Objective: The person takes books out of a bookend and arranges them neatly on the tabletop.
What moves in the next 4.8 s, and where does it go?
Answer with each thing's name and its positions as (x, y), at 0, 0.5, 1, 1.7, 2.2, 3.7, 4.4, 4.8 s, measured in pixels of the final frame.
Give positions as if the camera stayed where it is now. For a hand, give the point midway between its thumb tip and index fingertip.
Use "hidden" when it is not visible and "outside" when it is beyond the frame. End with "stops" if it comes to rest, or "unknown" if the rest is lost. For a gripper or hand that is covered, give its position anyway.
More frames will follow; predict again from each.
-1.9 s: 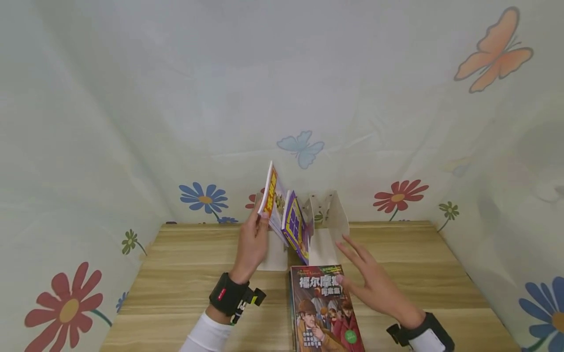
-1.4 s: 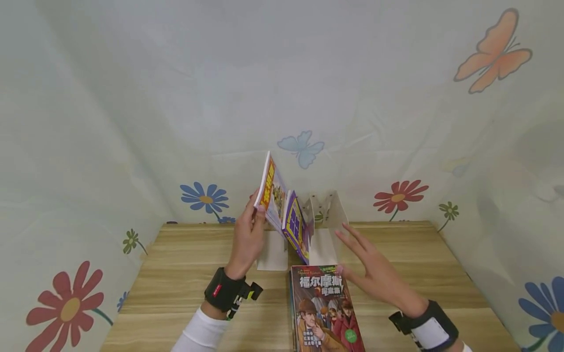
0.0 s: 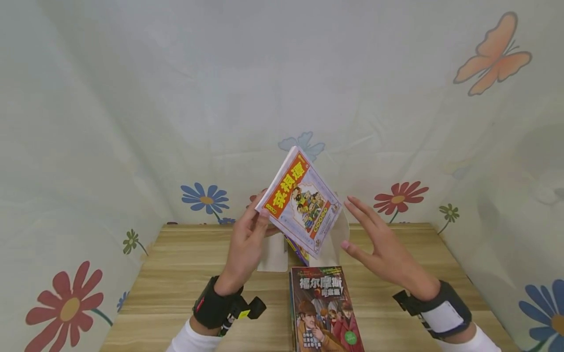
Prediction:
lavender book with red and yellow title: (300, 201) (318, 225) (322, 232) (324, 243) (328, 249) (328, 267) (328, 283) (327, 288)
left hand: (275, 199) (286, 217) (290, 223) (290, 231) (289, 229) (299, 260) (301, 270) (300, 273)
right hand: (348, 223) (351, 220) (352, 219) (355, 223) (360, 231) (358, 261) (357, 273) (355, 278)

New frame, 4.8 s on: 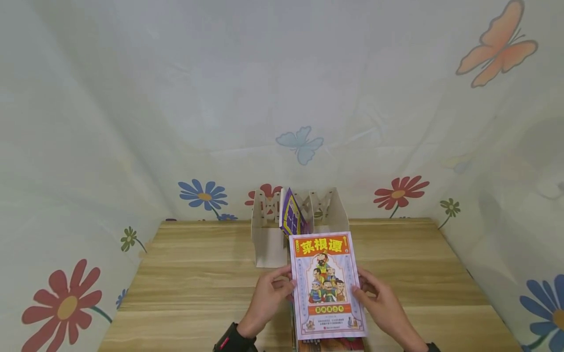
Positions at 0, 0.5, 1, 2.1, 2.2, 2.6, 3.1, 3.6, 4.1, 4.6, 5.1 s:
lavender book with red and yellow title: (326, 285) (326, 292) (325, 297) (324, 301) stops
left hand: (299, 270) (300, 278) (299, 281) (300, 286) (299, 286) (299, 288) (299, 289) (297, 286) (298, 283) (299, 266) (299, 249)
right hand: (355, 274) (353, 282) (351, 287) (349, 291) (349, 291) (350, 292) (349, 292) (351, 292) (346, 283) (341, 278) (340, 271)

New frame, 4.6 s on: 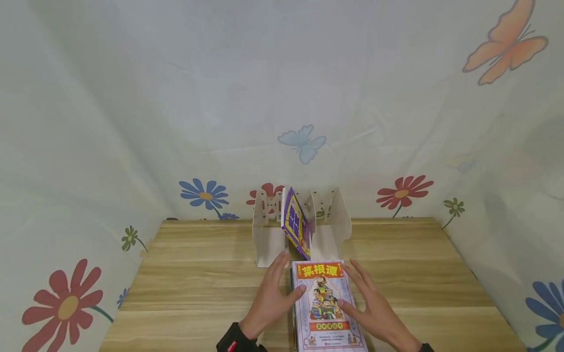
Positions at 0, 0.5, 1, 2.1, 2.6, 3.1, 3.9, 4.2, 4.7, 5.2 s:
purple and yellow book: (296, 223) (296, 223) (296, 223) (296, 222) (294, 221) (292, 212) (287, 200) (287, 196) (283, 189) (287, 192)
left hand: (300, 267) (301, 250) (298, 239) (291, 215) (289, 214) (285, 207) (277, 201) (272, 199) (265, 196) (265, 200)

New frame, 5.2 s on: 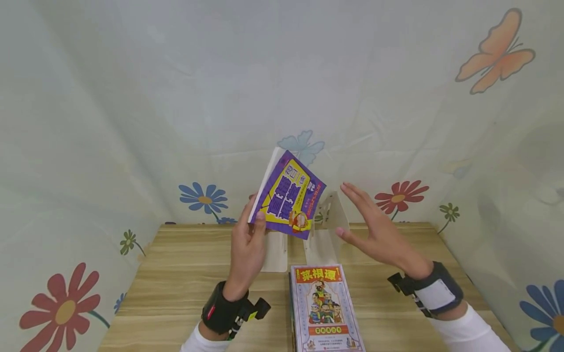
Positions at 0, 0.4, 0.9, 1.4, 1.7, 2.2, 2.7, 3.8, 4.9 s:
purple and yellow book: (288, 195) (294, 207) (308, 227) (319, 244) (320, 245) (328, 235) (331, 236) (332, 265) (330, 295)
left hand: (267, 202) (272, 211) (277, 227) (282, 237) (282, 237) (289, 241) (308, 258) (304, 266) (303, 290)
right hand: (342, 210) (346, 207) (346, 211) (347, 219) (351, 224) (363, 219) (371, 223) (364, 252) (355, 279)

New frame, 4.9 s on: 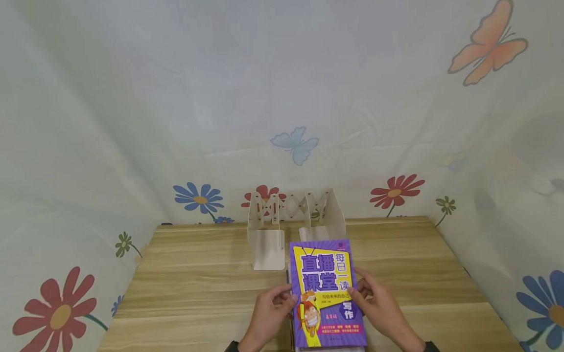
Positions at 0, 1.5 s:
purple and yellow book: (326, 292) (325, 307)
right hand: (351, 275) (347, 289)

